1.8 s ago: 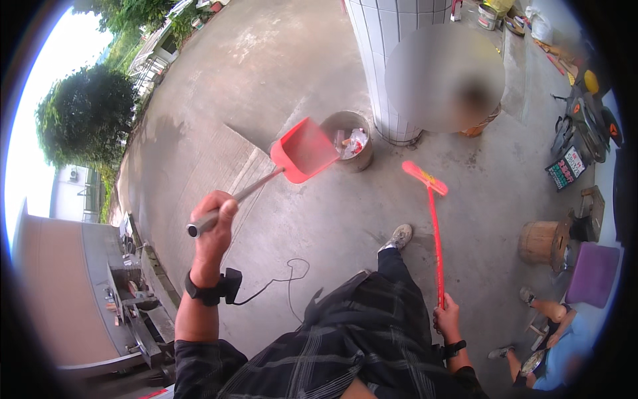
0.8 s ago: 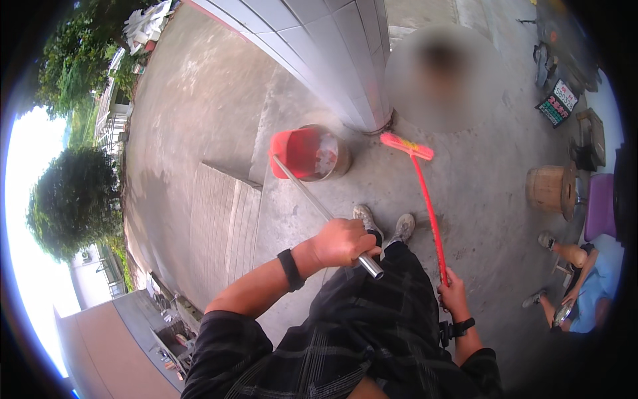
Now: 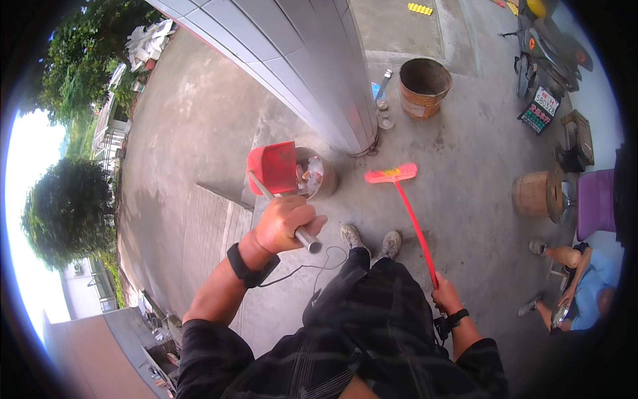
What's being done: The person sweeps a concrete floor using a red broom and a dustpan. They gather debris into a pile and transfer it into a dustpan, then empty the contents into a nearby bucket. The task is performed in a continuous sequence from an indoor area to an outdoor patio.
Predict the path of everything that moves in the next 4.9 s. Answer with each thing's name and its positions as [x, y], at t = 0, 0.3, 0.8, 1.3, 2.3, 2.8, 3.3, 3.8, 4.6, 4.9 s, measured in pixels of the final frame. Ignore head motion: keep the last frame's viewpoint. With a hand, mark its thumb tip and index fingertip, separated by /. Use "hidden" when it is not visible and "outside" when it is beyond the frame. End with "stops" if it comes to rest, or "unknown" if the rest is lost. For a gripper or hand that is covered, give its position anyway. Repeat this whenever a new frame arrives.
red long-handled dustpan: [273, 168] [275, 171] [281, 179] [254, 190] [235, 194] [225, 209] [211, 208] [203, 214] [208, 291] [263, 325]
red broom: [414, 219] [412, 218] [402, 221] [364, 218] [346, 212] [336, 217] [351, 206] [350, 205] [314, 226] [279, 227]
left hand: [320, 222]/[301, 225] [307, 244]/[289, 249] [321, 262]/[302, 269] [300, 259]/[283, 270] [298, 266]/[275, 275] [296, 262]/[274, 270] [288, 257]/[268, 267] [284, 254]/[264, 267] [218, 299]/[219, 310] [233, 331]/[238, 339]
right hand: [438, 291]/[437, 271] [438, 292]/[438, 272] [460, 326]/[460, 303] [445, 305]/[437, 286] [445, 299]/[436, 282] [441, 314]/[434, 296] [458, 295]/[449, 279] [468, 281]/[456, 265] [435, 277]/[419, 261] [376, 280]/[364, 260]

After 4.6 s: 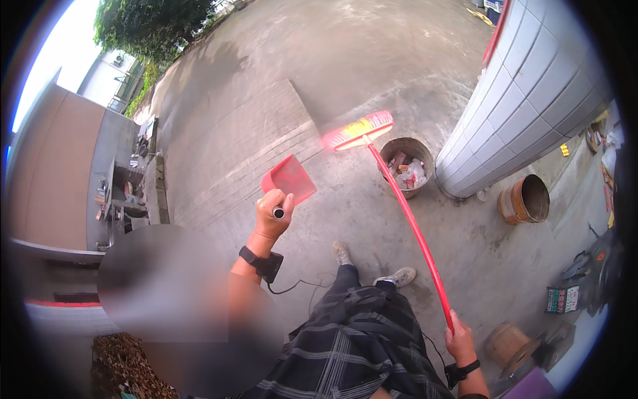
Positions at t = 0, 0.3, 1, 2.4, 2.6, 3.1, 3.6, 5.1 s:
red long-handled dustpan: [290, 180] [275, 245] [250, 240] [219, 101] [227, 96] [243, 94] [246, 99] [207, 113]
red broom: [410, 214] [385, 189] [325, 169] [269, 105] [270, 105] [265, 112] [256, 112] [259, 107]
left hand: [292, 196]/[282, 207] [241, 225]/[238, 236] [200, 252]/[203, 260] [205, 110]/[202, 114] [216, 102]/[212, 106] [231, 86]/[229, 91] [229, 82]/[229, 86] [195, 116]/[194, 121]
right hand: [450, 329]/[454, 310] [422, 297]/[428, 275] [355, 223]/[360, 206] [268, 125]/[281, 121] [263, 125]/[277, 121] [249, 131]/[261, 128] [231, 131]/[245, 129] [253, 129]/[256, 125]

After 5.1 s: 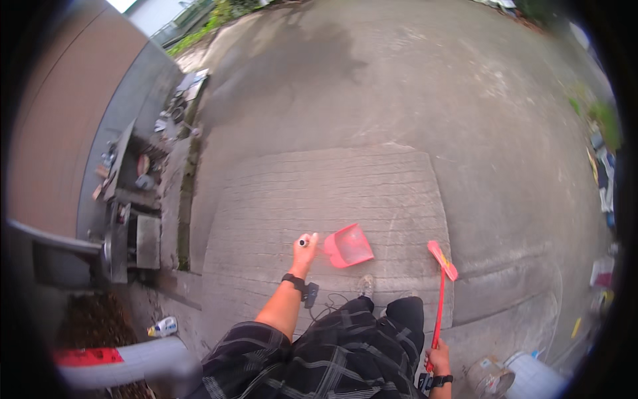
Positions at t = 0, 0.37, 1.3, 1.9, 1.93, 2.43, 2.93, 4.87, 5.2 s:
red long-handled dustpan: [347, 246] [314, 253] [267, 313] [223, 322] [220, 322] [209, 324] [194, 328] [170, 341] [161, 351]
red broom: [441, 297] [446, 287] [369, 222] [280, 247] [274, 245] [229, 229] [190, 238] [143, 291] [144, 296]
left hand: [316, 234]/[313, 246] [272, 255]/[275, 267] [228, 346]/[238, 348] [215, 373]/[223, 371] [214, 374]/[222, 372] [205, 378]/[212, 376] [201, 388]/[207, 384] [170, 385]/[176, 386] [165, 392]/[167, 388]
right hand: [427, 352]/[432, 344] [454, 332]/[453, 333] [425, 251]/[429, 253] [320, 245]/[321, 244] [314, 243]/[315, 243] [249, 221]/[250, 221] [200, 226]/[202, 226] [147, 287]/[147, 287] [145, 285]/[145, 284]

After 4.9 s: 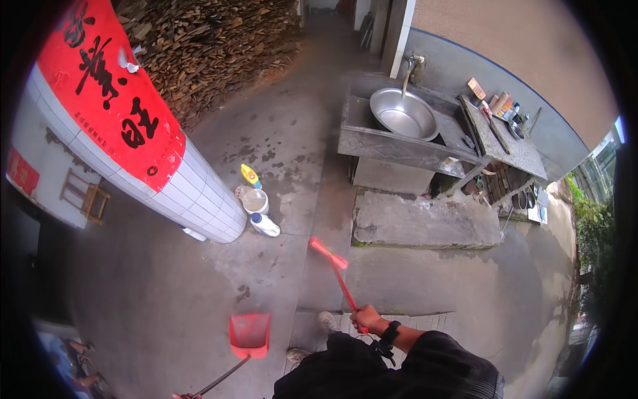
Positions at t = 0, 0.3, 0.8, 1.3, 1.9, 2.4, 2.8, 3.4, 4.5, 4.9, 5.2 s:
red long-handled dustpan: [249, 335] [228, 342] [217, 366] [233, 349] [214, 334] [220, 369] [229, 391] [233, 395] outside outside outside
red broom: [341, 281] [331, 283] [331, 292] [330, 291] [347, 333] [297, 309] [265, 307] [257, 298] [264, 346] [272, 390] [262, 376]
left hand: [184, 395]/[186, 392] outside outside outside [157, 380]/[167, 383] outside outside outside outside outside outside
right hand: [351, 317]/[353, 320] [357, 316]/[358, 316] [359, 303]/[360, 305] [362, 320]/[362, 320] [371, 361]/[372, 362] [348, 348]/[346, 341] [313, 331]/[311, 326] [303, 313]/[300, 309] [324, 361]/[312, 348] [331, 397]/[320, 383] [313, 384]/[302, 376]

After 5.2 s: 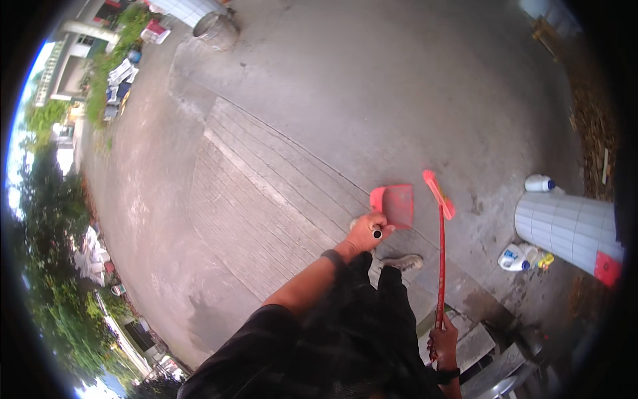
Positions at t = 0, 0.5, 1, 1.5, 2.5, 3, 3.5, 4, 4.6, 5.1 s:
red long-handled dustpan: [394, 205] [286, 151] [175, 98] [153, 81] [142, 82] [152, 81] [147, 85] [148, 86] [136, 81] [111, 48]
red broom: [442, 254] [416, 166] [324, 69] [250, 36] [167, 49] [163, 71] [165, 67] [158, 74] [164, 67] [180, 58]
left hand: [389, 226]/[378, 229] [201, 194]/[214, 204] [143, 136]/[152, 149] [127, 117]/[135, 120] [125, 102]/[127, 104] [138, 99]/[139, 102] [135, 100]/[135, 104] [137, 101]/[137, 106] [117, 103]/[120, 105] [93, 71]/[95, 76]
right hand: [434, 333]/[438, 313] [442, 244]/[443, 238] [365, 110]/[361, 104] [280, 38]/[281, 38] [172, 37]/[175, 39] [157, 61]/[166, 60] [153, 66]/[163, 63] [150, 71]/[158, 68] [155, 71]/[163, 67] [175, 71]/[179, 69]

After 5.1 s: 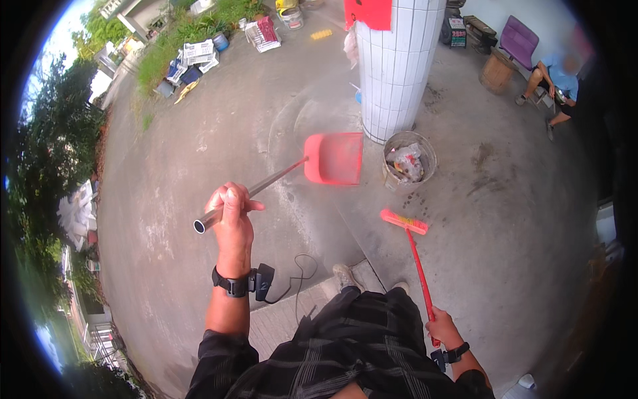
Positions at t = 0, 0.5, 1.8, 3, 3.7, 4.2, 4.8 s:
red long-handled dustpan: [332, 159] [479, 137] [471, 154] [393, 183] [315, 336] [284, 215] [289, 99]
red broom: [419, 267] [438, 277] [486, 270] [464, 238] [405, 228] [369, 175] [353, 115]
left hand: [234, 187]/[240, 208] [444, 240]/[436, 251] [455, 261]/[451, 272] [346, 223]/[347, 246] [236, 297]/[240, 301] [228, 223]/[235, 230] [233, 105]/[238, 113]
right hand: [429, 324]/[431, 318] [445, 330]/[445, 322] [513, 371]/[515, 346] [516, 329]/[511, 314] [473, 301]/[462, 276] [431, 232]/[419, 213] [383, 122]/[374, 128]

